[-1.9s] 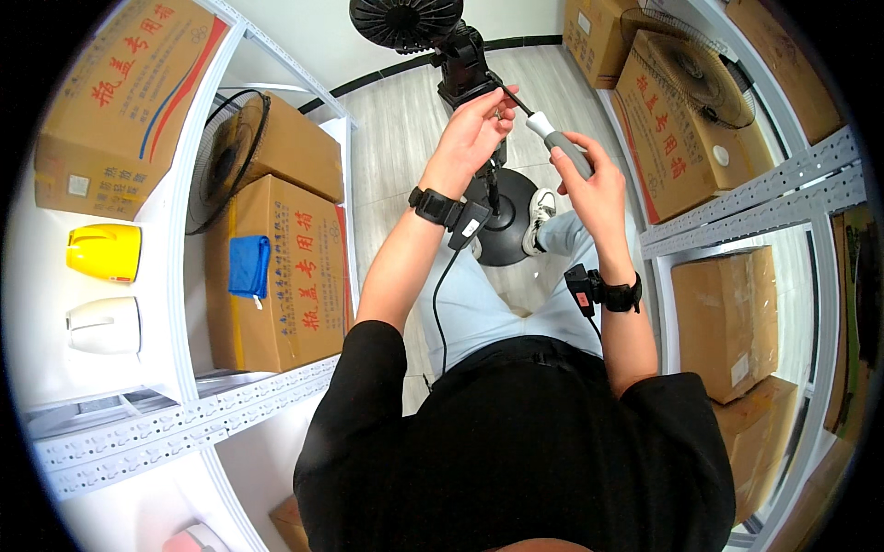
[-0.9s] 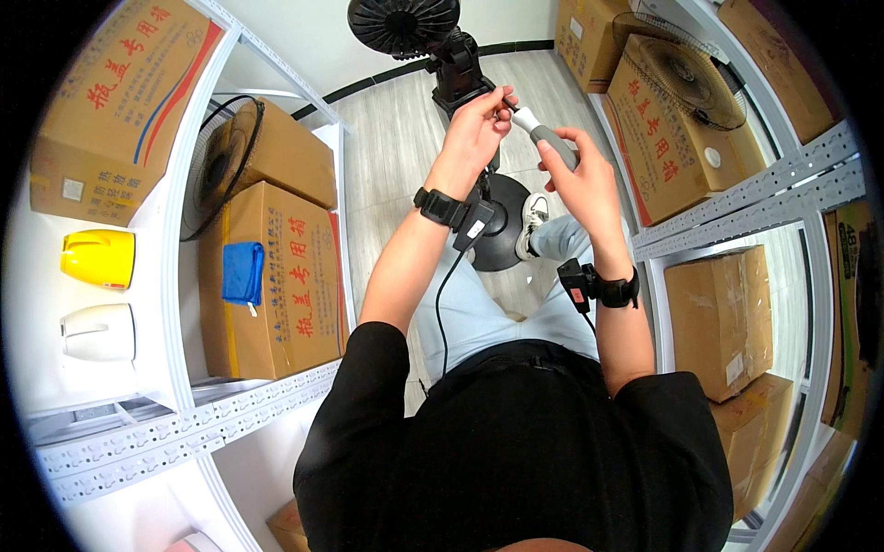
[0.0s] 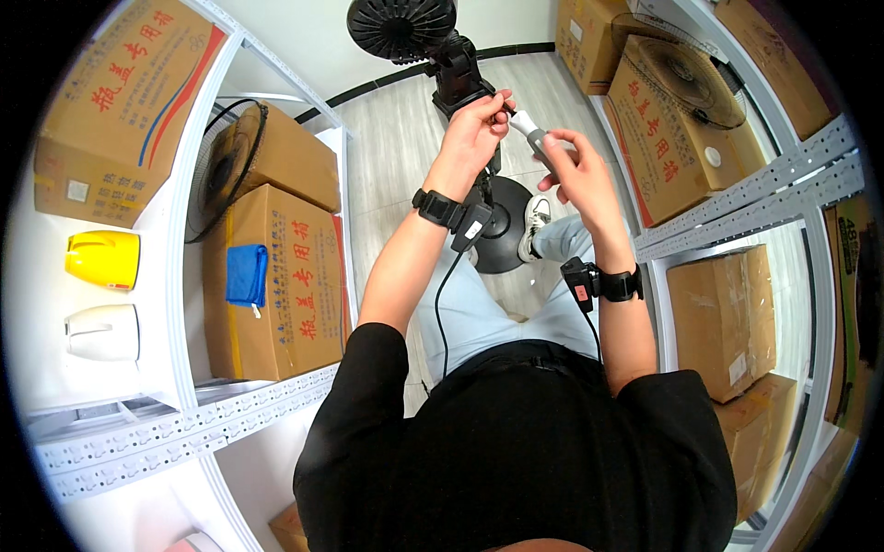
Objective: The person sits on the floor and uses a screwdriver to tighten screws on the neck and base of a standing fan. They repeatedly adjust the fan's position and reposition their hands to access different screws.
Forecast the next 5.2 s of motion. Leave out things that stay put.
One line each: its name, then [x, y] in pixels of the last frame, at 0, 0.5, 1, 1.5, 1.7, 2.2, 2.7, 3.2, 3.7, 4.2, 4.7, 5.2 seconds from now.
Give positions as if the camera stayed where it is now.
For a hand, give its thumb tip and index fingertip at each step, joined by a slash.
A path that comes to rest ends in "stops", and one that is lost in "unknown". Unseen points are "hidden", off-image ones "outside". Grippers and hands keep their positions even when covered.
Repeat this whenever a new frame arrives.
gray and white screwdriver: [526, 126] [526, 122] [523, 123] [525, 124] [527, 122] [524, 122] [527, 120] [546, 149] [527, 198] [528, 199] [522, 198] [508, 188]
left hand: [498, 92]/[506, 97] [498, 94]/[506, 98] [498, 97]/[505, 99] [493, 109]/[504, 104] [485, 139]/[494, 129] [445, 159]/[453, 166] [448, 164]/[459, 163] [456, 156]/[464, 149] [465, 159]/[471, 153] [467, 161]/[475, 156] [459, 149]/[467, 146] [464, 149]/[471, 147]
right hand: [537, 149]/[550, 137] [538, 152]/[556, 129] [538, 146]/[557, 127] [548, 135]/[547, 135] [541, 145]/[558, 124] [542, 134]/[549, 127] [539, 138]/[541, 129] [556, 177]/[557, 158] [539, 219]/[543, 202] [542, 220]/[544, 202] [533, 221]/[536, 202] [516, 208]/[519, 193]

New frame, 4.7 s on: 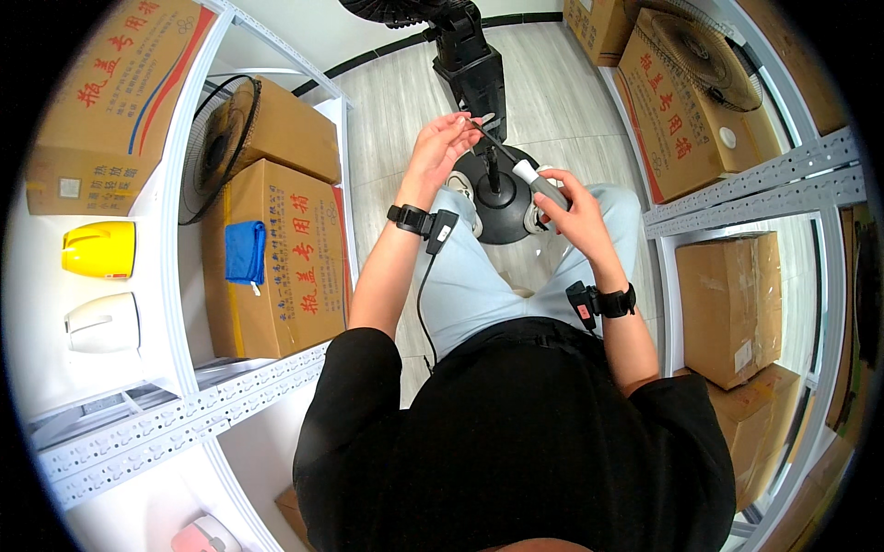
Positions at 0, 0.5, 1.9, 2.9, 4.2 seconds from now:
gray and white screwdriver: [526, 172] [511, 161] [494, 158] [491, 159] [501, 154]
left hand: [460, 119]/[469, 115] [465, 119]/[473, 117] [472, 116]/[480, 119] [469, 117]/[478, 118] [449, 118]/[451, 108]
right hand: [538, 197]/[541, 177] [520, 183]/[523, 167] [501, 175]/[502, 170] [511, 168]/[496, 172] [507, 167]/[504, 164]

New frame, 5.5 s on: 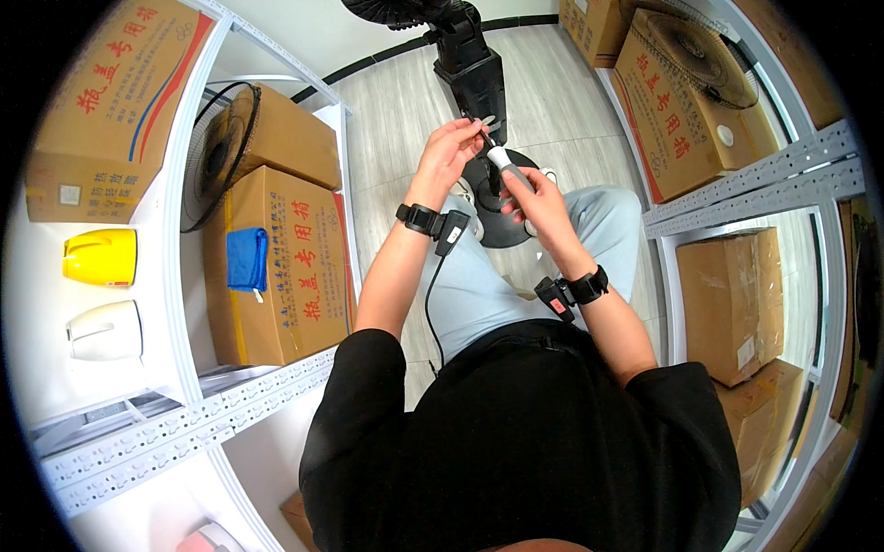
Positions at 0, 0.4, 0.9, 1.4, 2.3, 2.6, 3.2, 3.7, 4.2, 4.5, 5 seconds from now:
gray and white screwdriver: [500, 159] [499, 158] [500, 158] [500, 160] [503, 160] [504, 159] [508, 159] [521, 175] [509, 157] [500, 157] [500, 154]
left hand: [475, 121]/[476, 121] [475, 122]/[477, 119] [472, 119]/[478, 115] [474, 122]/[476, 119] [473, 123]/[477, 117] [474, 121]/[477, 116] [472, 125]/[478, 117] [464, 116]/[474, 120] [441, 125]/[444, 110] [446, 120]/[447, 95] [447, 120]/[447, 95]
right hand: [505, 173]/[506, 175] [519, 169]/[503, 180] [521, 170]/[502, 179] [518, 174]/[510, 174] [517, 178]/[513, 177] [518, 177]/[507, 179] [513, 183]/[522, 173] [526, 201]/[540, 180] [516, 182]/[529, 162] [505, 173]/[506, 171] [502, 173]/[513, 161]

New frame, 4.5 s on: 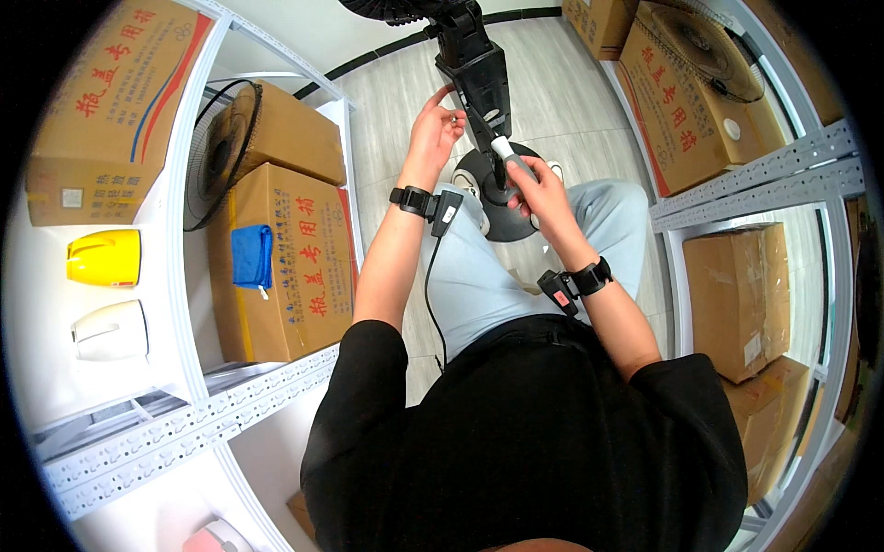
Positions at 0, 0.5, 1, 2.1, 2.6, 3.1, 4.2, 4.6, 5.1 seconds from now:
gray and white screwdriver: [504, 149] [504, 147] [503, 146] [519, 178] [503, 169] [502, 168] [516, 188] [514, 184] [507, 171]
left hand: [449, 113]/[450, 88] [450, 113]/[450, 88] [451, 114]/[450, 88] [456, 144]/[457, 137] [461, 139]/[458, 119] [462, 139]/[459, 119] [473, 140]/[478, 143] [475, 139]/[481, 139] [480, 142]/[486, 140]
right hand: [510, 165]/[511, 164] [506, 166]/[517, 154] [513, 155]/[505, 162] [522, 193]/[530, 184] [504, 184]/[513, 175] [516, 170]/[505, 178] [523, 198]/[527, 192] [519, 195]/[525, 187] [510, 184]/[516, 179]

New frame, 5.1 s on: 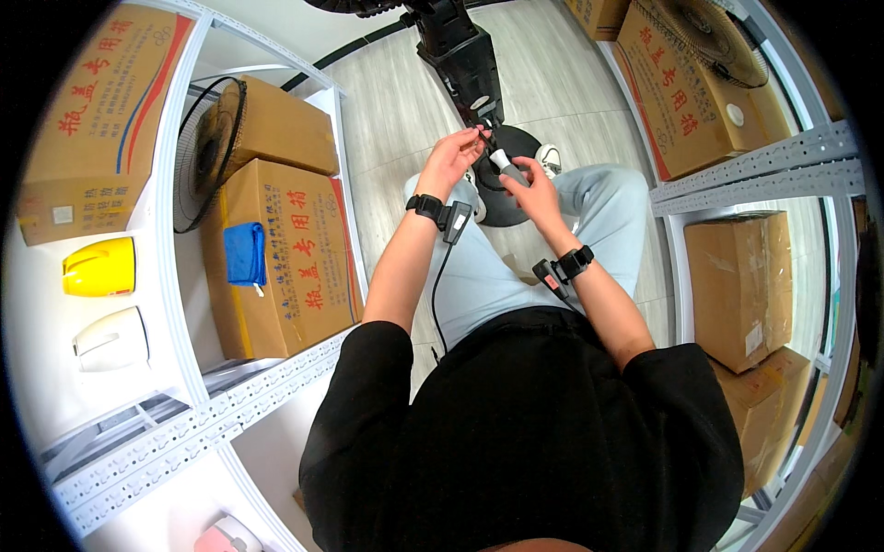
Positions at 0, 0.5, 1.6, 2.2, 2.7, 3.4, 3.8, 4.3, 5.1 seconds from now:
gray and white screwdriver: [501, 160] [498, 162] [496, 159] [500, 158] [497, 157] [501, 156] [502, 156] [505, 162] [559, 158]
left hand: [473, 130]/[480, 128] [475, 130]/[478, 129] [478, 124]/[478, 128] [477, 125]/[480, 127] [478, 126]/[481, 126] [473, 130]/[477, 126] [461, 135]/[464, 128] [455, 138]/[455, 133] [496, 97]/[497, 95]
right hand: [505, 174]/[511, 168] [511, 167]/[506, 169] [515, 166]/[506, 172] [506, 171]/[516, 161] [510, 165]/[508, 168] [504, 173]/[515, 156] [503, 170]/[513, 163] [510, 174]/[512, 172] [564, 178]/[577, 163]

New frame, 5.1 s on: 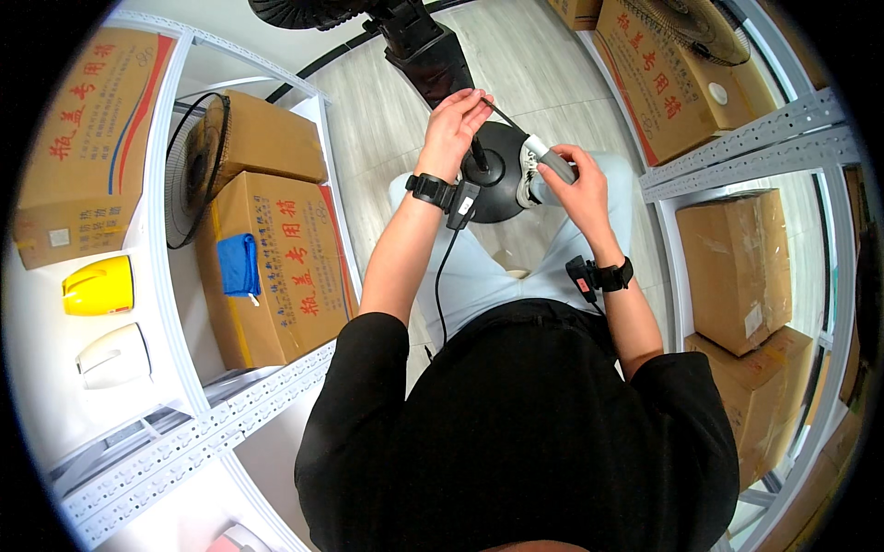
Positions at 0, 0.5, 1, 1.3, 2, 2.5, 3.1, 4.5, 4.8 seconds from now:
gray and white screwdriver: [537, 148] [542, 143] [522, 119] [511, 102] stops
left hand: [472, 92]/[473, 91] [478, 88]/[481, 87] [466, 73]/[472, 73] [473, 76]/[479, 74] [456, 119]/[435, 113] [443, 68]/[413, 48] stops
right hand: [543, 167]/[556, 151] [548, 165]/[561, 146] [529, 140]/[543, 120] [519, 122]/[532, 106] [522, 116]/[528, 107] [538, 103]/[527, 113] [534, 109]/[530, 111] [529, 115]/[529, 115] [536, 109]/[530, 115]

